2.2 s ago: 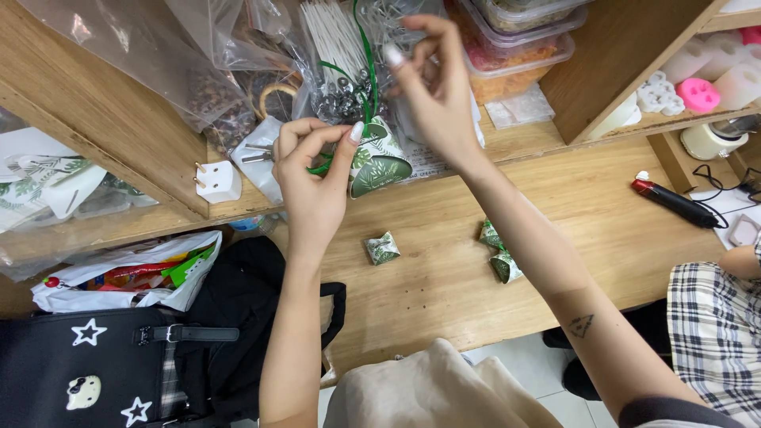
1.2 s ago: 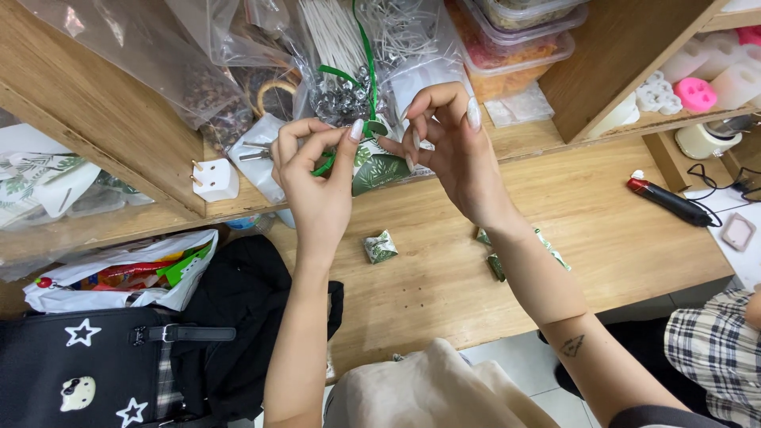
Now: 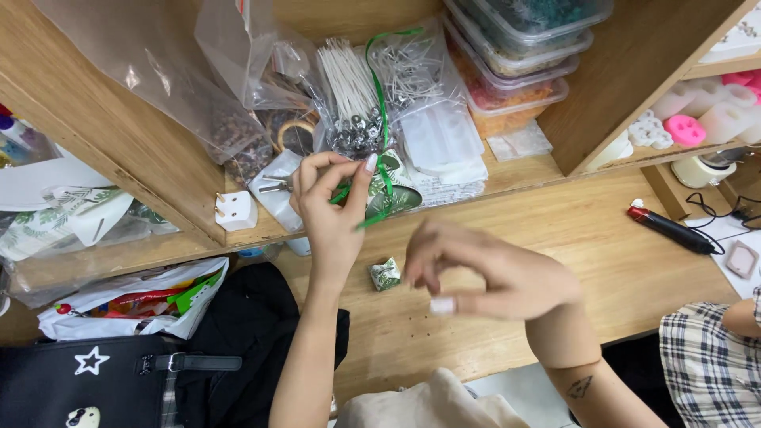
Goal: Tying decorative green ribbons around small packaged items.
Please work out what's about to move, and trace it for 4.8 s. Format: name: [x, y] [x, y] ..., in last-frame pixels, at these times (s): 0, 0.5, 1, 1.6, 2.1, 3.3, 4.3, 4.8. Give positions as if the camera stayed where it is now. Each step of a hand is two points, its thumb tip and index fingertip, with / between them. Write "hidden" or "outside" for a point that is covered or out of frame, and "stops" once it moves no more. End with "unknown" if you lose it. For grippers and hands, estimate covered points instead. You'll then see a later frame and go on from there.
leaf-patterned gift box: [389, 188] [394, 187] [388, 192] [392, 191] [397, 187] [402, 188] stops
green satin ribbon: [383, 190] [390, 186] [382, 186] [397, 157] [394, 151] [391, 155] [374, 169] [372, 175]
left hand: [369, 167]/[361, 167] [372, 163]/[364, 161] [368, 166]/[363, 163] [373, 167]/[366, 165] [378, 166]/[371, 164] [391, 171]/[396, 154] [392, 163]/[377, 169] [392, 163]/[379, 169]
right hand: [432, 308]/[414, 284] [406, 171]/[397, 158] [399, 180]/[383, 180] [403, 143]/[407, 137] [404, 128]/[408, 123] [393, 130]/[398, 129] [518, 156]/[456, 158] [505, 148]/[444, 146]

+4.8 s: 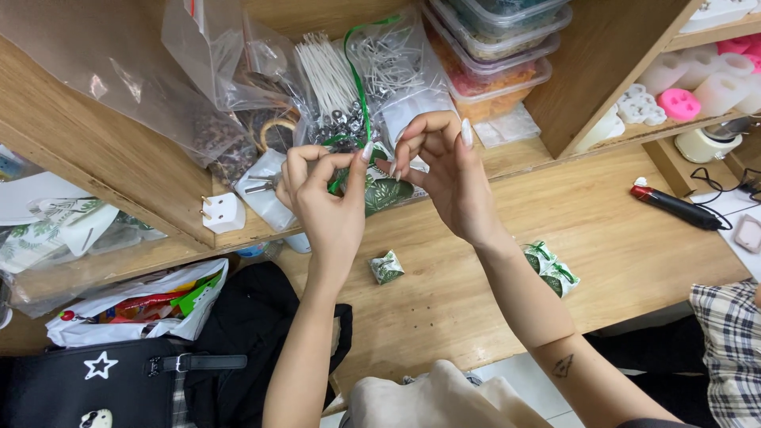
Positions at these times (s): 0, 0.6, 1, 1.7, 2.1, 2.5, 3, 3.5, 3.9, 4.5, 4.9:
leaf-patterned gift box: [382, 181] [384, 186] [384, 183] [376, 183] [382, 185] [384, 185] [378, 188] [374, 183] [367, 186] [364, 183] [377, 188]
green satin ribbon: [348, 170] [372, 169] [377, 176] [382, 164] [384, 147] [385, 143] [383, 137] [371, 143] [362, 157] [374, 160] [372, 173]
left hand: [367, 157]/[355, 164] [367, 160]/[356, 165] [366, 157]/[352, 160] [360, 156]/[353, 155] [363, 156]/[355, 155] [365, 160]/[358, 158] [361, 149]/[363, 137] [365, 152]/[354, 147] [362, 147]/[349, 153] [362, 146]/[355, 155] [371, 153]/[356, 163]
right hand: [468, 133]/[413, 136] [537, 121]/[475, 144] [412, 168]/[397, 153] [400, 172]/[395, 163] [393, 135]/[391, 126] [379, 134]/[378, 125] [375, 143]/[374, 134] [374, 126]/[373, 112] [395, 172]/[378, 155] [400, 172]/[405, 169] [388, 206]/[405, 160]

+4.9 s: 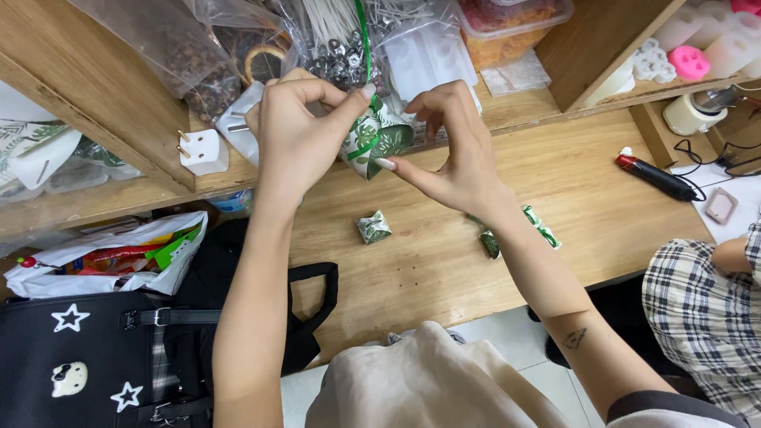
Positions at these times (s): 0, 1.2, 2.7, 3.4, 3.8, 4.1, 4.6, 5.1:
leaf-patterned gift box: [376, 138] [365, 141] [366, 132] [368, 135] [365, 129] [362, 127] [361, 127] [360, 142]
green satin ribbon: [371, 121] [362, 124] [372, 136] [386, 143] [379, 134] [376, 132] [375, 134] [369, 151]
left hand: [372, 97]/[353, 109] [353, 102]/[346, 107] [372, 167]/[371, 161] [392, 167]/[391, 156] [393, 162]/[395, 148] [387, 163]/[393, 152] [381, 157]/[365, 151] [372, 166]/[365, 165]
right hand: [387, 159]/[411, 107] [363, 160]/[361, 149] [383, 167]/[386, 157] [415, 170]/[419, 163] [401, 179]/[403, 163] [397, 147]/[398, 136] [404, 136]/[416, 110] [381, 135]/[360, 130]

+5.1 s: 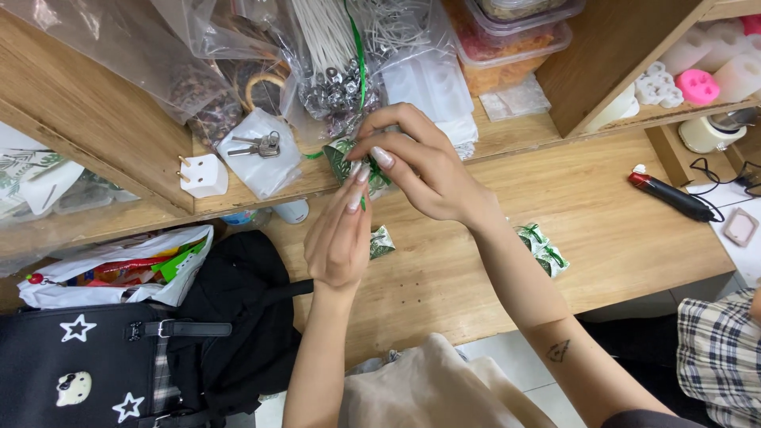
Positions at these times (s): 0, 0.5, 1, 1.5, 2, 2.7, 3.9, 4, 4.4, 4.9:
leaf-patterned gift box: [358, 164] [369, 160] [371, 156] [369, 152] [366, 148] [360, 155] [363, 149] stops
green satin ribbon: [366, 174] [360, 162] [361, 156] [365, 146] [358, 138] [346, 139] [360, 140] stops
left hand: [371, 187]/[362, 188] [356, 172]/[330, 181] [355, 164]/[338, 174] [380, 172]/[373, 181] [376, 168]/[364, 167] [358, 167]/[340, 170] [369, 165]/[353, 169] [368, 166]/[352, 171] [373, 168]/[367, 186] [325, 180]/[314, 162]
right hand: [378, 158]/[357, 152] [382, 164]/[369, 151] [379, 148]/[368, 141] [366, 131]/[359, 122] [358, 120]/[356, 108] [336, 117]/[338, 110] [345, 117]/[345, 109] [342, 118]/[344, 110] [339, 117]/[341, 108] [375, 106]/[384, 53]

